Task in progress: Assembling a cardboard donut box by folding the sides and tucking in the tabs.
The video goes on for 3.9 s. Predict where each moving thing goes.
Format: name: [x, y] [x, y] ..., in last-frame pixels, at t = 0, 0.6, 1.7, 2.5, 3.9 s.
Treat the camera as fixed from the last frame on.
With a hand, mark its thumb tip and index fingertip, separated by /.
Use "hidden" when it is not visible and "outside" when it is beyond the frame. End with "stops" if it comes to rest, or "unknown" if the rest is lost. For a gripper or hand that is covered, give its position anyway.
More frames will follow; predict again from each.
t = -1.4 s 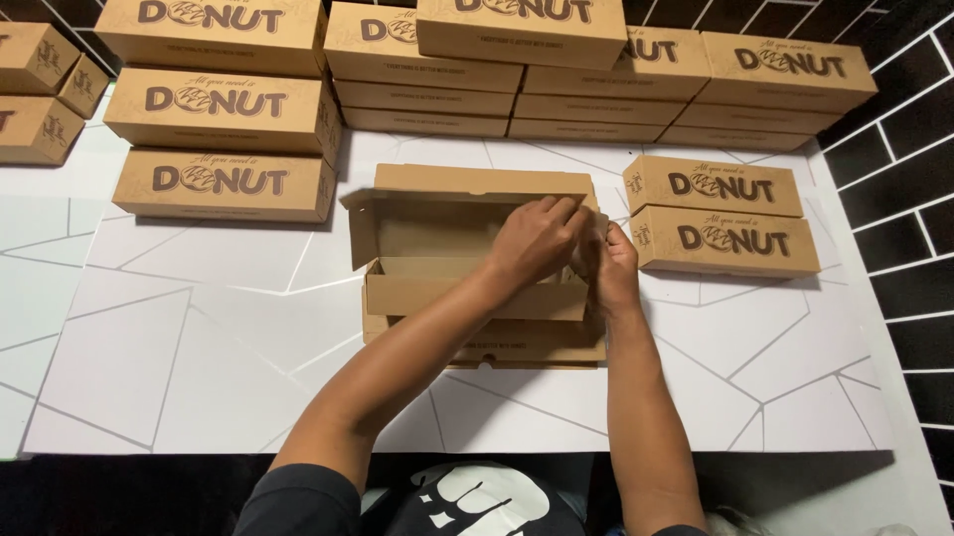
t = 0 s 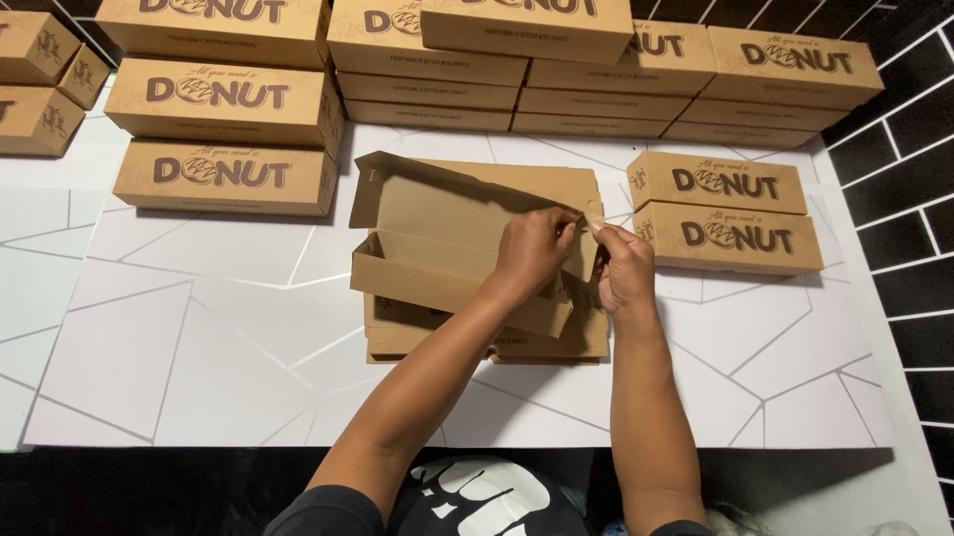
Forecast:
left hand: [571, 226]/[574, 221] [573, 228]/[576, 222] [574, 225]/[578, 219] [580, 237]/[579, 227] [558, 234]/[550, 255]
right hand: [591, 223]/[591, 225] [588, 223]/[591, 223] [589, 230]/[591, 232] [586, 232]/[589, 233] [578, 246]/[589, 232]

